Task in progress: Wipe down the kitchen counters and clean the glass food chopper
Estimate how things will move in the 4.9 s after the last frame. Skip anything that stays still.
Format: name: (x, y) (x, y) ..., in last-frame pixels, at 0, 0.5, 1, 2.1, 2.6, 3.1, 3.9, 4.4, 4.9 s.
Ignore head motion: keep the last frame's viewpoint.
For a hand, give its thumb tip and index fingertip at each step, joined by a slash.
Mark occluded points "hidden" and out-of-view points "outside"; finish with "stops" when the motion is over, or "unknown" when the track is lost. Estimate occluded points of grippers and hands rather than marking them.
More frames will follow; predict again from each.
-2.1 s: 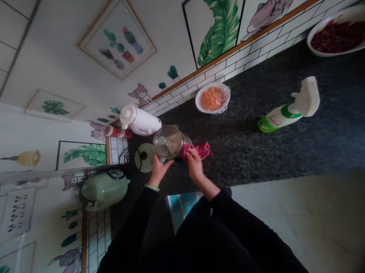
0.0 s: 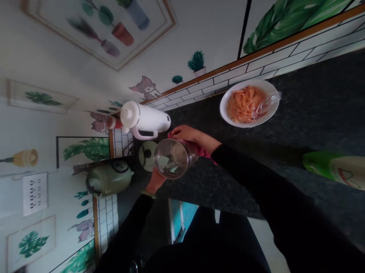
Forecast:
pink cleaning cloth: (202, 151) (200, 150) (206, 156) (200, 155) (200, 150) (195, 152) (206, 151) (210, 167) (212, 154)
left hand: (171, 167)/(166, 163) (173, 168)/(167, 161) (175, 172)/(168, 167) (171, 170)/(167, 165) (172, 171)/(168, 164) (173, 168)/(168, 163) (176, 173)/(170, 169) stops
right hand: (173, 140)/(173, 140) (167, 141)/(165, 141) (196, 164)/(193, 157) (187, 148)/(186, 146) (172, 144)/(171, 142) (191, 150)/(186, 145) (188, 148)/(180, 143) (198, 160)/(195, 148) (184, 128)/(174, 137)

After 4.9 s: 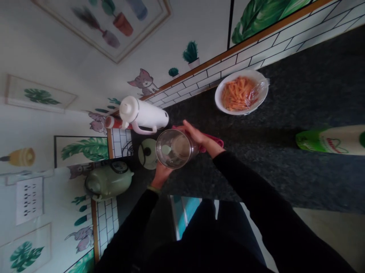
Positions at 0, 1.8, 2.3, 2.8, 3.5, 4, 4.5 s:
pink cleaning cloth: (211, 142) (207, 149) (210, 147) (210, 154) (207, 146) (187, 161) (190, 134)
right hand: (183, 118)/(173, 130) (192, 141)/(191, 137) (192, 141)/(188, 135) (192, 157)/(185, 154) (196, 156)/(205, 137) (190, 161)/(192, 144) (182, 121)/(181, 125)

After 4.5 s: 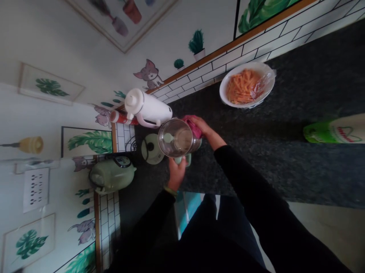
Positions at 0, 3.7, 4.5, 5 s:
glass jug with green handle: (178, 139) hidden (178, 129) (175, 117)
pink cleaning cloth: (194, 127) (200, 163) (221, 148) (219, 147)
right hand: (186, 114)/(185, 118) (199, 160)/(198, 155) (223, 153)/(219, 144) (219, 149)/(213, 143)

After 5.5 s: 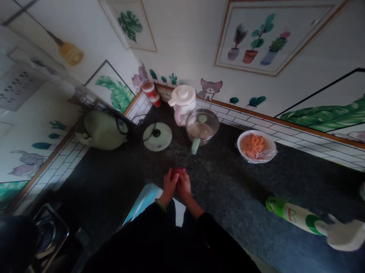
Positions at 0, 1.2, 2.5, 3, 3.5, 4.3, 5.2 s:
pink cleaning cloth: (178, 173) (195, 184) (205, 176) stops
round pale green appliance base: (157, 136) (161, 142) (169, 153) stops
green and white spray bottle: (305, 220) (305, 220) (284, 209) (190, 196) (180, 195) (176, 199) (180, 196)
left hand: (179, 173)/(172, 167) (157, 151)/(154, 147) (162, 167)/(160, 170) (169, 177)/(173, 172) unknown

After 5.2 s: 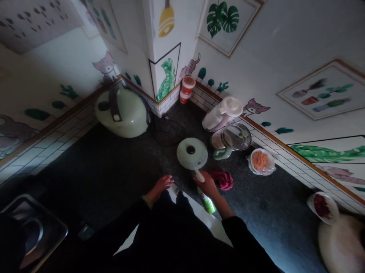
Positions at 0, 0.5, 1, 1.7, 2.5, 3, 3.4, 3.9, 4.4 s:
pink cleaning cloth: (222, 180) (222, 180) (222, 180) (210, 165) (197, 151) (203, 150) (200, 151) (194, 167) (203, 164)
green and white spray bottle: (205, 196) (233, 200) (265, 199) stops
left hand: (173, 175)/(172, 177) (178, 168)/(175, 165) (182, 165)/(181, 157) (191, 158)/(192, 147) (189, 157)/(194, 149) (189, 158)/(194, 149) (191, 152)/(194, 150) stops
right hand: (194, 178)/(196, 178) (234, 191)/(238, 187) (271, 194)/(280, 196) unknown

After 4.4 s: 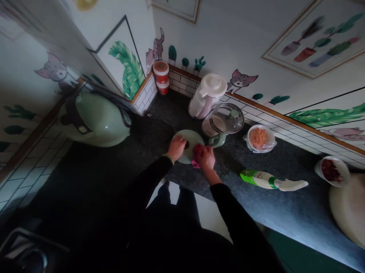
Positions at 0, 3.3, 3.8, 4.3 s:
left hand: (184, 146)/(185, 144) (196, 146)/(193, 141) (187, 144)/(187, 145) unknown

